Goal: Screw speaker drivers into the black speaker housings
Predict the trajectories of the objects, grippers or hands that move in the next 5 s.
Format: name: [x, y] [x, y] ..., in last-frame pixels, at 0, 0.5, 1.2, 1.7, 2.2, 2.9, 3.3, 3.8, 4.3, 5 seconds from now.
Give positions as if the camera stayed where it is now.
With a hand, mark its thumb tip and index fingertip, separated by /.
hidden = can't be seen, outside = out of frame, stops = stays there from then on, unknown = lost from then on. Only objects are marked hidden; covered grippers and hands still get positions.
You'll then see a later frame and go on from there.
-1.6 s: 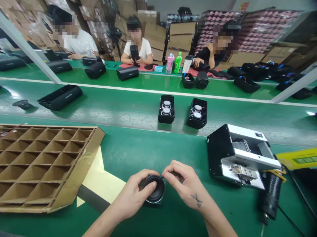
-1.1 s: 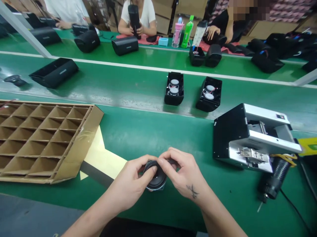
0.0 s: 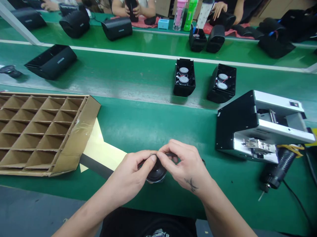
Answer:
round speaker driver: [156, 169] [155, 171] [152, 172] [152, 172] [153, 174] [153, 176] [154, 183] [155, 186] stops
black foam strip: [158, 155] [158, 157] [157, 158] [156, 159] [158, 160] [159, 162] [161, 169] [160, 171] [162, 171] [163, 172]
left hand: [159, 156]/[168, 161] [153, 156]/[162, 157] [149, 156]/[157, 163] [152, 156]/[153, 166] [153, 158]/[161, 167] [153, 161]/[160, 166] [154, 168]/[164, 172] [153, 168]/[160, 177] stops
right hand: [160, 153]/[160, 159] [165, 154]/[168, 160] [164, 156]/[165, 161] [163, 159]/[163, 164] [164, 160]/[164, 167] [167, 161]/[167, 167] [168, 167]/[173, 175] [168, 169]/[168, 177] [171, 169]/[171, 177] [172, 169]/[171, 179]

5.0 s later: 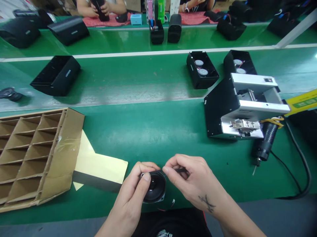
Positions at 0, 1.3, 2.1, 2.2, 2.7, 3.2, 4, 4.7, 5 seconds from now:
round speaker driver: [154, 187] [152, 187] [156, 194] [154, 194] [155, 192] [155, 190] [155, 191] [157, 188] [158, 189]
left hand: [148, 171]/[157, 177] [148, 171]/[154, 170] [153, 176]/[159, 187] [151, 175]/[157, 185] [151, 175]/[157, 184] [153, 171]/[157, 181] [154, 180]/[164, 175] [153, 175]/[162, 174] [155, 176]/[164, 175]
right hand: [166, 166]/[168, 176] [165, 167]/[161, 162] [162, 169]/[166, 173] [163, 169]/[167, 174] [168, 168]/[172, 178] stops

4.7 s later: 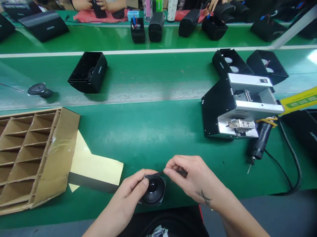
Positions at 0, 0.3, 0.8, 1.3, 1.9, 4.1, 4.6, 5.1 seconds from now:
round speaker driver: [39, 90] [39, 90] [39, 90] [39, 90] [39, 90] [39, 90] [61, 100] [103, 120]
left hand: [150, 176]/[159, 174] [152, 177]/[161, 176] [151, 178]/[159, 178] [154, 173]/[159, 179] [156, 173]/[158, 179] unknown
right hand: [166, 169]/[169, 177] [166, 168]/[169, 176] [164, 168]/[167, 176] [163, 169]/[166, 177] [163, 171]/[164, 178] [73, 94]/[75, 85] [86, 107]/[85, 99] [76, 128]/[84, 122]

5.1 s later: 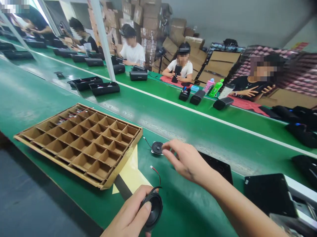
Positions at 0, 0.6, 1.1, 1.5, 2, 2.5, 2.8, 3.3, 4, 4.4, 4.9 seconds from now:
round speaker driver: hidden [171, 226] outside [179, 236] [180, 234] [179, 236] outside outside [189, 236] [189, 233] [193, 231]
black foam strip: hidden [174, 210] [179, 218] [180, 216] [183, 217] [184, 217] [187, 221] [187, 221] [188, 218] [191, 219] [199, 229]
right hand: [163, 154]/[162, 150] [184, 213]/[185, 219] [187, 215]/[189, 223] [191, 215]/[187, 216] [193, 217]/[194, 223] [195, 218]/[193, 222] [195, 217]/[195, 220] [196, 217]/[196, 222] [196, 220]/[195, 224] [199, 222]/[198, 228] [206, 236]/[208, 236]

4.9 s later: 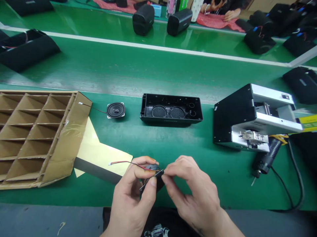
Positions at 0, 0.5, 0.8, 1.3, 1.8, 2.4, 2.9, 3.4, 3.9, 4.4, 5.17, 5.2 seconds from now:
round speaker driver: [153, 179] [154, 182] [154, 181] [158, 183] [161, 180] [192, 112] [181, 111] [193, 110] [183, 141] [168, 146] [170, 149] [170, 149]
round speaker driver: [116, 111] [116, 111] [116, 111] [116, 111] [116, 111] [122, 110] [126, 98] [125, 102] [103, 139] [150, 143] [154, 146] [155, 146]
left hand: [154, 176]/[156, 181] [157, 183]/[160, 187] [156, 182]/[159, 185] [153, 172]/[158, 175] [162, 177]/[167, 176] [117, 116]/[128, 104] [120, 88]/[127, 86] [119, 99]/[129, 95] [88, 134]/[100, 125] [149, 148]/[147, 133] [146, 152]/[156, 140] [146, 151]/[156, 140]
right hand: [167, 177]/[165, 180] [172, 179]/[172, 191] [170, 176]/[169, 184] [180, 165]/[174, 173] [178, 178]/[158, 165] [203, 112]/[203, 98] [190, 106]/[195, 95] [210, 102]/[207, 100] [198, 142]/[197, 126] [179, 152]/[172, 135] [175, 152]/[172, 137] [176, 152]/[172, 137]

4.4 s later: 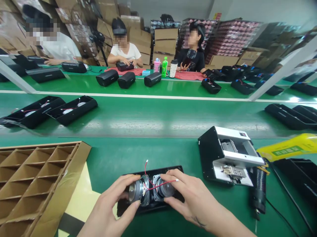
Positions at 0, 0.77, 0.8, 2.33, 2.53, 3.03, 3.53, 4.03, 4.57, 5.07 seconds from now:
round speaker driver: [139, 191] [147, 190] [147, 191] [147, 190] [147, 191] [156, 192] [166, 192] [176, 193] stops
black electric screwdriver: [259, 188] [259, 188] [259, 188] [259, 188] [259, 188] [259, 188] outside outside outside outside
left hand: [138, 197]/[137, 179] [139, 199]/[149, 183] [139, 198]/[149, 183] [138, 195]/[147, 183] [139, 195]/[148, 181] [153, 195]/[161, 182] [164, 200]/[169, 181] [163, 201]/[179, 190] [179, 209]/[195, 197] [181, 211]/[196, 198]
right hand: [168, 197]/[160, 179] [168, 196]/[162, 179] [168, 196]/[163, 178] [169, 194]/[162, 179] [168, 194]/[162, 179] [267, 178]/[269, 183] outside/[303, 178] outside outside outside/[316, 154]

